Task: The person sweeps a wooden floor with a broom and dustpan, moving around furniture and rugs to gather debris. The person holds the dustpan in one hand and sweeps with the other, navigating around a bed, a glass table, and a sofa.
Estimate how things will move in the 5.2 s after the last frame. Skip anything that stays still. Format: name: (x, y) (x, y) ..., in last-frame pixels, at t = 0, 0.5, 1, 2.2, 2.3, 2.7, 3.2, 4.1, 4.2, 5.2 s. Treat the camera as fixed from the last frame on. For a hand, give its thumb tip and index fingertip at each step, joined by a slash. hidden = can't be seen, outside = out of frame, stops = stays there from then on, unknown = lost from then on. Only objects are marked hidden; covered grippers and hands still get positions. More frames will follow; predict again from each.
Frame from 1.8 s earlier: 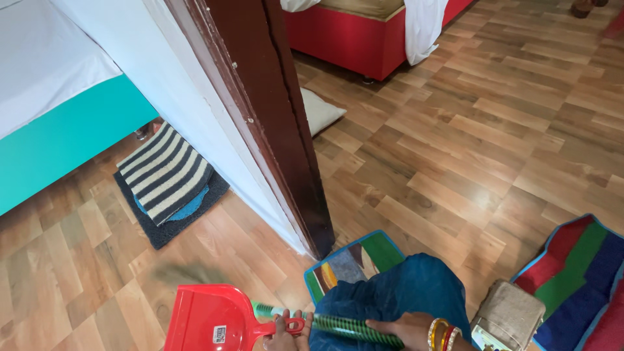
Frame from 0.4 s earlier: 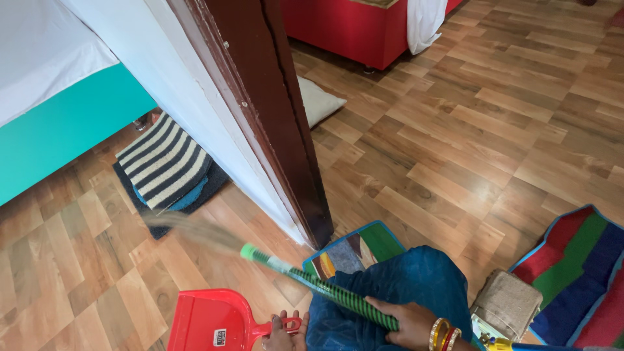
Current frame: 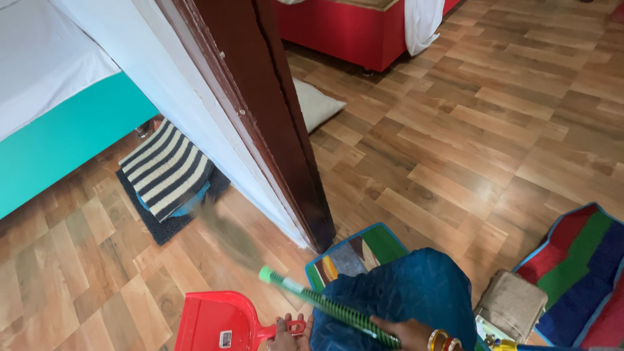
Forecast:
red plastic dustpan: (221, 325) (219, 322) (213, 323) outside outside outside outside outside outside outside
grass broom with green handle: (275, 278) (261, 250) (256, 303) (229, 266) (242, 249) (232, 290) (158, 283) (100, 292) (87, 241) (1, 253)
left hand: (279, 320)/(277, 320) (278, 321)/(277, 319) (272, 319)/(273, 316) outside outside outside outside outside outside outside
right hand: outside/(366, 314) (381, 340)/(363, 299) (375, 346)/(352, 320) (346, 301)/(351, 264) (349, 306)/(354, 266) outside/(333, 319) outside/(326, 330) (230, 311)/(240, 280) (210, 280)/(224, 253) (107, 270)/(122, 243)

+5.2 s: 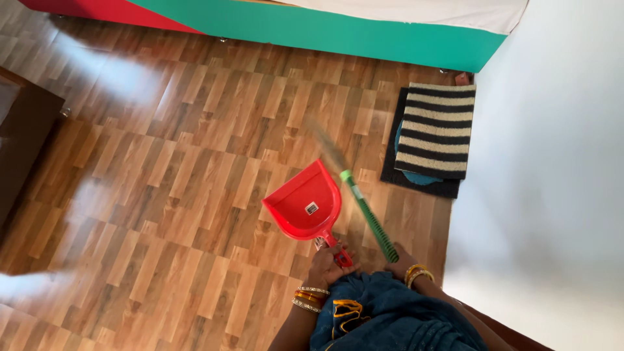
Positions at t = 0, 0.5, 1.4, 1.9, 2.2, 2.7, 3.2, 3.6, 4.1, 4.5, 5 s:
red plastic dustpan: (307, 206) (275, 172) (273, 135) (308, 112) (315, 112) (296, 108) (283, 87) (254, 88) (238, 90) (236, 89) (235, 78)
grass broom with green handle: (349, 181) (328, 187) (359, 134) (332, 138) (365, 83) (335, 99) (319, 69) (313, 71) (274, 104) (290, 52) (273, 96)
left hand: (339, 245)/(339, 241) (303, 210)/(302, 208) (302, 166)/(302, 165) (330, 146)/(330, 145) (335, 143)/(334, 143) (318, 136)/(319, 136) (301, 116)/(301, 116) (275, 115)/(275, 115) (263, 112)/(264, 113) (261, 108)/(261, 110) (267, 92)/(266, 94)
right hand: (382, 266)/(391, 246) (353, 240)/(359, 221) (360, 182)/(367, 182) (356, 157)/(359, 149) (364, 137)/(374, 132) (359, 141)/(363, 130) (333, 121)/(342, 114) (310, 115)/(316, 118) (289, 118)/(290, 110) (292, 98)/(299, 100) (294, 101)/(297, 99)

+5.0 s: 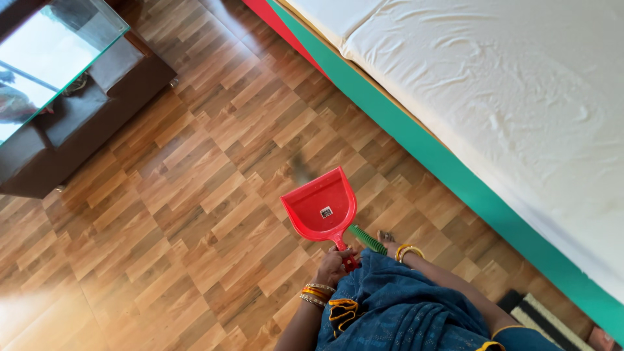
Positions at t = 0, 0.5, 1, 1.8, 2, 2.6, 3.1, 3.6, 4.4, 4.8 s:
red plastic dustpan: (323, 208) (348, 202) (336, 204) (279, 165) (270, 158) (270, 157) (264, 133) (280, 116) (260, 113) (248, 100)
grass broom with green handle: (355, 230) (397, 172) (371, 214) (338, 145) (310, 171) (320, 113) (303, 133) (297, 72) (294, 112) (291, 67)
left hand: (350, 248)/(348, 245) (377, 240)/(373, 237) (369, 235)/(365, 234) (309, 197)/(308, 196) (300, 188)/(299, 188) (300, 183)/(300, 184) (298, 150)/(297, 153) (315, 128)/(315, 130) (294, 120)/(293, 124) (280, 116)/(278, 117)
right hand: (376, 258)/(380, 247) (414, 243)/(421, 233) (403, 243)/(407, 235) (354, 204)/(361, 193) (335, 204)/(336, 193) (335, 172)/(342, 164) (332, 155)/(329, 150) (338, 114)/(340, 103) (325, 116)/(322, 110) (308, 109)/(322, 104)

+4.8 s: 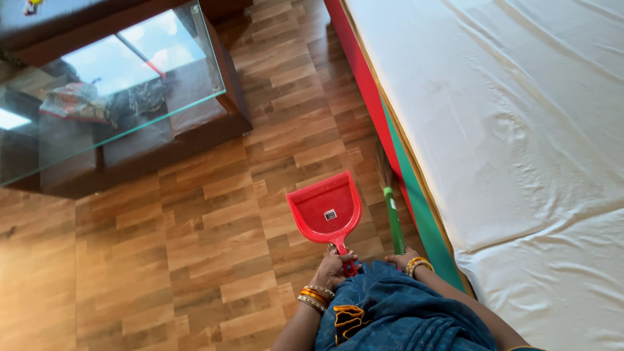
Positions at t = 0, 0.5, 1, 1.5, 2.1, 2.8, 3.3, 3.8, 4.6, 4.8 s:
red plastic dustpan: (327, 211) (305, 192) (301, 190) (303, 179) (308, 167) (297, 138) (272, 114) (267, 103) (270, 80) (272, 73)
grass broom with green handle: (389, 195) (330, 223) (357, 162) (335, 194) (356, 136) (330, 112) (305, 130) (302, 71) (299, 96) (288, 51)
left hand: (350, 252)/(347, 247) (327, 233)/(326, 230) (323, 230)/(321, 229) (334, 209)/(332, 209) (342, 194)/(339, 194) (328, 164)/(326, 165) (300, 141)/(297, 141) (294, 128)/(291, 130) (298, 99)/(295, 101) (300, 91)/(298, 93)
right hand: (383, 259)/(400, 253) (352, 255)/(358, 240) (357, 228)/(370, 218) (360, 218)/(360, 207) (370, 187)/(378, 182) (364, 169)/(367, 154) (332, 155)/(340, 150) (320, 124)/(331, 121) (322, 103)/(329, 101) (324, 89)/(331, 88)

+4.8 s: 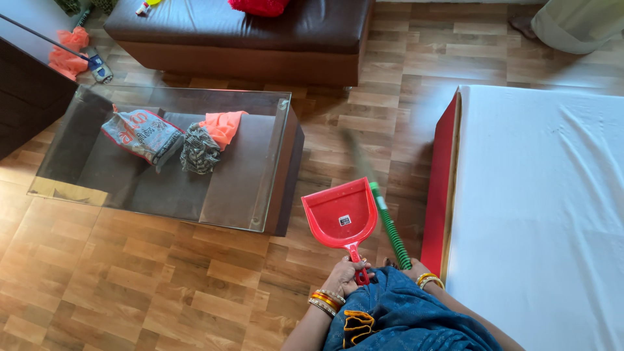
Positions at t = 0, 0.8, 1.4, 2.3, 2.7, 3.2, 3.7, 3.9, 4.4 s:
red plastic dustpan: (342, 215) (352, 204) (334, 182) (317, 154) (316, 139) (307, 130) (296, 122) (285, 116) (270, 121)
grass broom with green handle: (375, 191) (377, 229) (395, 189) (399, 152) (350, 146) (344, 91) (315, 106) (303, 78) (282, 100)
left hand: (364, 260)/(360, 255) (377, 243)/(373, 240) (353, 223)/(350, 221) (332, 191)/(331, 191) (338, 168)/(336, 169) (336, 146)/(335, 149) (328, 132)/(327, 135) (319, 125)/(318, 128) (305, 124)/(304, 127)
right hand: (394, 270)/(404, 262) (405, 259)/(413, 252) (387, 246)/(399, 248) (374, 202)/(380, 208) (369, 182)/(378, 178) (368, 131)/(373, 132) (361, 121)/(357, 114) (353, 108)/(352, 101) (332, 112)/(332, 104)

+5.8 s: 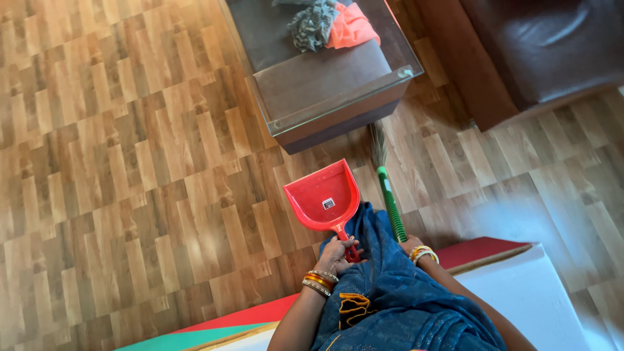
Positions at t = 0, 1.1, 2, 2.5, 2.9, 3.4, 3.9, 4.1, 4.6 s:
red plastic dustpan: (325, 199) (314, 286) (326, 344) outside outside outside outside outside outside
grass broom with green handle: (383, 175) (340, 249) (361, 297) outside (354, 304) (343, 331) (343, 292) (343, 247) (374, 341)
left hand: (352, 239)/(349, 237) (361, 314)/(356, 312) outside outside outside outside outside outside outside
right hand: (390, 242)/(398, 240) (398, 309)/(397, 292) (429, 346)/(423, 332) outside (418, 349)/(417, 334) outside/(396, 323) (416, 322)/(399, 299) (395, 310)/(396, 282) (411, 339)/(384, 317)

